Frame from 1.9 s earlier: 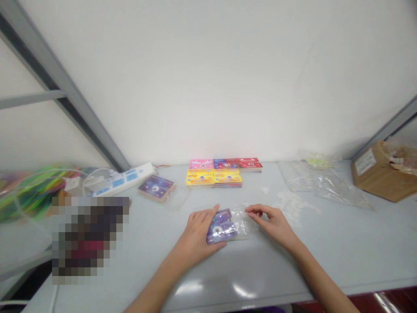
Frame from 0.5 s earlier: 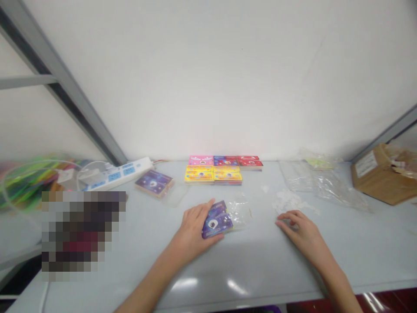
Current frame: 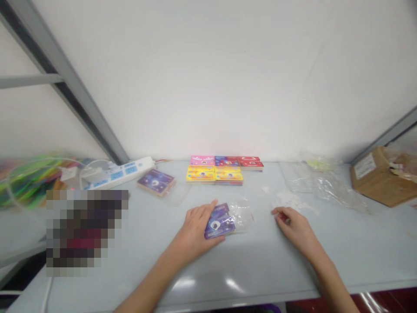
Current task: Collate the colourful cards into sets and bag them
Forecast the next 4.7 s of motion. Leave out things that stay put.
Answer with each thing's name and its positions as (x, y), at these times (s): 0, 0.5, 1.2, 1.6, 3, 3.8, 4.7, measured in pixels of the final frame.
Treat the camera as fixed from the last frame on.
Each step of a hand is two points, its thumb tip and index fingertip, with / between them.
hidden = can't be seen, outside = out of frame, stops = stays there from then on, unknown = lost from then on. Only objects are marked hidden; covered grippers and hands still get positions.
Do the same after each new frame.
right hand: (278, 218)/(273, 215) (287, 224)/(282, 221) (284, 225)/(283, 227) (255, 210)/(249, 204) (280, 211)/(276, 204) (276, 208)/(275, 208) (281, 206)/(278, 204)

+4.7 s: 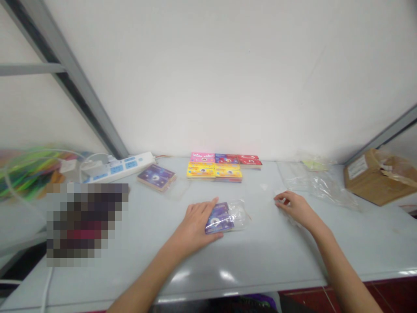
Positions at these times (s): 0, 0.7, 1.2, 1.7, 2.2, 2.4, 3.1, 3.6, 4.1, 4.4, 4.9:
left hand: (221, 235)/(219, 200) (222, 236)/(220, 200) (222, 236)/(220, 200) (221, 236)/(219, 200) (221, 235)/(220, 201) (221, 236)/(220, 201) (221, 237)/(219, 200) (224, 226)/(215, 192) (225, 231)/(224, 202) (227, 231)/(224, 201) (225, 236)/(225, 206)
right hand: (278, 202)/(275, 201) (255, 206)/(249, 202) (270, 201)/(265, 201) (255, 203)/(249, 199) (265, 197)/(265, 190) (263, 190)/(264, 188) (248, 205)/(242, 204) (248, 200)/(235, 192) (235, 197)/(225, 184) (223, 211)/(215, 198) (220, 223)/(219, 195)

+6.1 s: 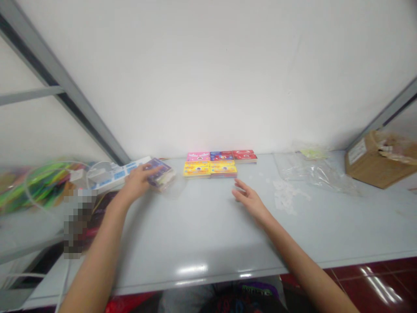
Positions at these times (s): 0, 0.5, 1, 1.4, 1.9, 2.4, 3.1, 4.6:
stack of assorted colourful cards: (223, 169) (223, 169) (225, 168) (224, 168) (233, 186) (226, 196) (235, 203) (240, 193)
clear plastic bag: (293, 167) (293, 167) (293, 167) (293, 167) (293, 167) (293, 167) (295, 173) (208, 184)
yellow card: hidden hidden hidden hidden (234, 182) (225, 196) (237, 202) (241, 192)
left hand: (147, 179)/(161, 167) (211, 178)/(215, 167) (217, 179)/(220, 169) (219, 181)/(220, 168) (230, 200)/(227, 170) (224, 208)/(222, 190) (229, 214)/(226, 186) (233, 212)/(227, 177)
right hand: (234, 190)/(235, 179) (239, 169)/(239, 168) (243, 165)/(239, 167) (234, 166)/(235, 170) (240, 188)/(238, 190) (241, 188)/(237, 187) (288, 174)/(294, 167) (233, 198)/(227, 196)

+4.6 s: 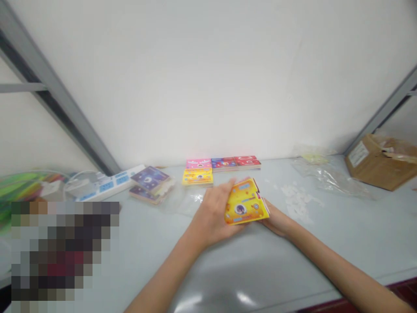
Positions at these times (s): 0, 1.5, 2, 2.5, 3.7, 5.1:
stack of assorted colourful cards: (246, 203) (259, 236) (259, 236) (259, 236) (249, 213) (254, 211)
clear plastic bag: (190, 201) (190, 201) (190, 201) (190, 201) (190, 233) (217, 213)
yellow card: (246, 202) (259, 234) (259, 234) (259, 234) (248, 210) (260, 203)

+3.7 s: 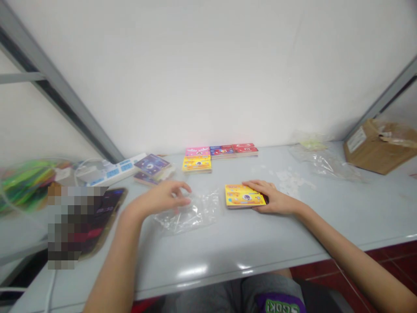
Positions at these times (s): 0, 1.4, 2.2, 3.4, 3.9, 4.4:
clear plastic bag: (189, 211) (213, 195) (231, 199) (218, 205) stops
yellow card: (244, 195) (255, 187) (238, 197) (223, 202) stops
red card: hidden (233, 196) (233, 196) (248, 190) stops
left hand: (192, 201)/(192, 194) (219, 210)/(217, 178) (230, 216)/(226, 181) unknown
right hand: (256, 208)/(243, 184) (262, 181)/(259, 172) (257, 187)/(253, 178) (257, 186)/(250, 185) (257, 186)/(250, 186) (266, 178)/(262, 178)

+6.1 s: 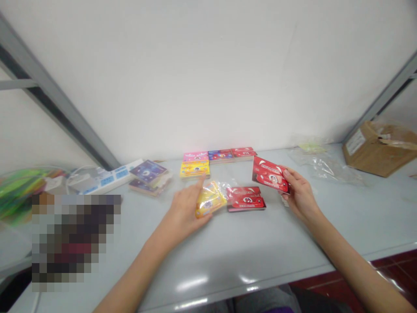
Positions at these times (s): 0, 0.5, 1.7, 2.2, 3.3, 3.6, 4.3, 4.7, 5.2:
clear plastic bag: (214, 196) (220, 201) (226, 210) (221, 205) (218, 201) (223, 202) (232, 208) (231, 207) (226, 206)
red card: (271, 175) (260, 187) (224, 211) (215, 207) (213, 202) (217, 204) hidden hidden hidden
red card: (246, 198) (246, 198) (246, 198) (246, 198) (267, 181) (261, 188) (233, 206) (227, 209) (222, 207)
left hand: (211, 213)/(206, 176) (214, 218)/(213, 182) (229, 234)/(221, 185) (221, 224)/(208, 181) (214, 217)/(209, 181) (218, 220)/(215, 182) (227, 229)/(224, 187) (227, 228)/(223, 186) (222, 224)/(218, 185)
right hand: (284, 172)/(278, 168) (274, 179)/(269, 173) (257, 195)/(246, 194) (260, 194)/(259, 186) (281, 176)/(282, 170) (279, 178)/(279, 172) (263, 203)/(249, 199) (263, 197)/(253, 195) (258, 194)/(262, 182)

